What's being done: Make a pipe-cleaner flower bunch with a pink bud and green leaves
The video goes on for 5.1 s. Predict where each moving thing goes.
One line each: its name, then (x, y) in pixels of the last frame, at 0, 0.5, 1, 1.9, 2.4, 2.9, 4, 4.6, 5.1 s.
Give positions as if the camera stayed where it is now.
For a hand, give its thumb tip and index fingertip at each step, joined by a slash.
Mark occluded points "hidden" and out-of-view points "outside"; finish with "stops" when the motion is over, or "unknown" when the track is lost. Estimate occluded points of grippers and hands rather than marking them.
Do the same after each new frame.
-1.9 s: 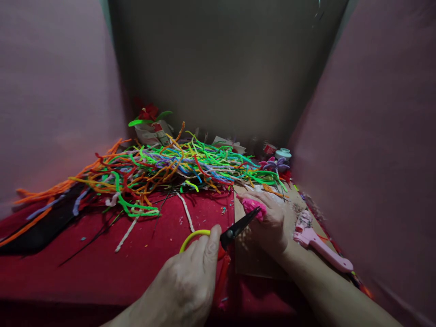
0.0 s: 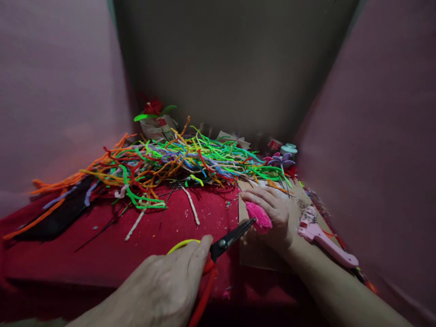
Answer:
scissors with yellow and red handles: hidden (190, 214) (189, 210) (188, 204) stops
pink pipe-cleaner bud on wire stem: (257, 215) (263, 205) (268, 195) (254, 185) (254, 181) (253, 183) (251, 183) stops
right hand: (247, 213)/(240, 196) (252, 203)/(245, 195) (249, 197)/(248, 195) (243, 195)/(241, 198) (242, 196)/(239, 192) (240, 197)/(241, 196) (240, 197)/(239, 198) stops

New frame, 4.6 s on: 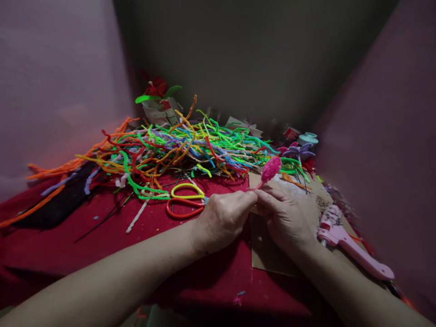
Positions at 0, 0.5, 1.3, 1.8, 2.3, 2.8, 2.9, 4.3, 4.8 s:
pink pipe-cleaner bud on wire stem: (266, 176) (270, 179) (268, 180) (273, 178) (271, 180) (267, 177) (266, 177) (269, 178) (279, 170)
left hand: (251, 203)/(255, 207) (253, 195)/(247, 203) (254, 196)/(243, 204) (254, 201)/(253, 203) (249, 203)/(251, 200) (250, 197)/(255, 197) (251, 196)/(253, 201) (253, 194)/(250, 200) (261, 188)/(259, 197)
right hand: (255, 192)/(255, 194) (255, 196)/(256, 193) (253, 196)/(251, 191) (256, 194)/(256, 194) (255, 193)/(254, 201) (253, 195)/(247, 192) (253, 196)/(247, 190) (253, 197)/(252, 193) (261, 189)/(264, 186)

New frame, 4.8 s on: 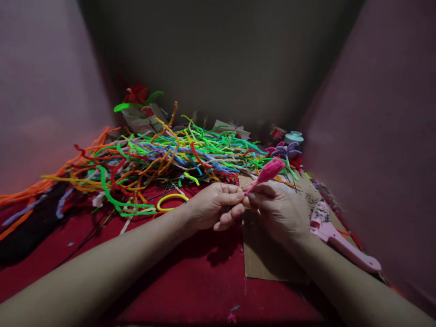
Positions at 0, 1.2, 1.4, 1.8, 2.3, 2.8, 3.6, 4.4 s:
pink pipe-cleaner bud on wire stem: (264, 175) (260, 180) (262, 185) (261, 182) (261, 182) (258, 184) (258, 179) (258, 179)
left hand: (248, 195)/(247, 205) (245, 206)/(242, 210) (241, 205)/(241, 208) (241, 196)/(239, 205) (242, 198)/(241, 211) (240, 201)/(236, 209) (242, 200)/(241, 206) (240, 197)/(239, 204)
right hand: (248, 197)/(251, 193) (246, 198)/(245, 199) (245, 198)/(245, 200) (244, 200)/(243, 200) (244, 202)/(245, 201) (243, 200)/(243, 199) (243, 203)/(244, 209) (243, 201)/(239, 200)

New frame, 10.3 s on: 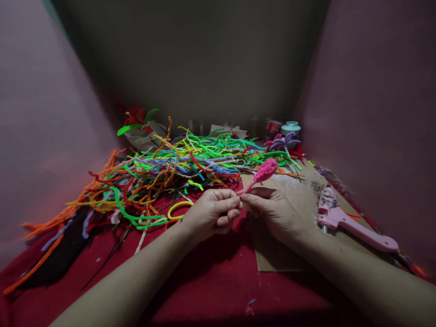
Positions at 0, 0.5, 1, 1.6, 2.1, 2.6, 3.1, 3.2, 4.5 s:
scissors with yellow and red handles: (181, 213) (181, 213) (181, 213) (181, 213) (181, 213) (181, 213) (181, 213) (181, 213) (189, 204)
pink pipe-cleaner bud on wire stem: (259, 176) (259, 180) (260, 181) (262, 182) (263, 181) (257, 189) (262, 188) (262, 189) (253, 187)
left hand: (242, 198)/(241, 208) (239, 205)/(238, 207) (239, 204)/(238, 207) (238, 205)/(240, 206) (241, 198)/(237, 191) (271, 170)/(276, 172) (270, 168)/(266, 178) (276, 167)/(270, 180) (187, 212)/(194, 203)
right hand: (243, 198)/(245, 204) (242, 196)/(245, 207) (242, 195)/(247, 209) (242, 197)/(245, 208) (244, 199)/(243, 200) (241, 214)/(239, 216) (241, 216)/(239, 219) (241, 216)/(239, 219) (241, 210)/(249, 222)

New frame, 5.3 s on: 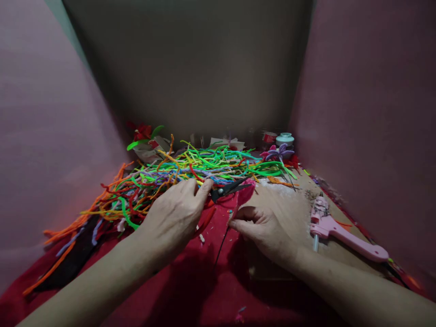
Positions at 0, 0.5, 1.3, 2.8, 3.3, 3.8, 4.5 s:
scissors with yellow and red handles: (211, 195) (211, 195) (211, 195) (193, 213) stops
pink pipe-cleaner bud on wire stem: (241, 200) (241, 201) (240, 201) (250, 193) (250, 194) (248, 192) (242, 192)
left hand: (192, 204)/(210, 185) (195, 202)/(211, 183) (191, 203)/(209, 188) (233, 218)/(231, 220) (229, 215)/(233, 217) (228, 211)/(231, 216) (229, 214)/(228, 224)
right hand: (232, 223)/(228, 229) (231, 224)/(229, 230) (230, 224)/(230, 231) (234, 209)/(236, 219) (232, 210)/(234, 219) (231, 211)/(232, 213) (229, 215)/(228, 214)

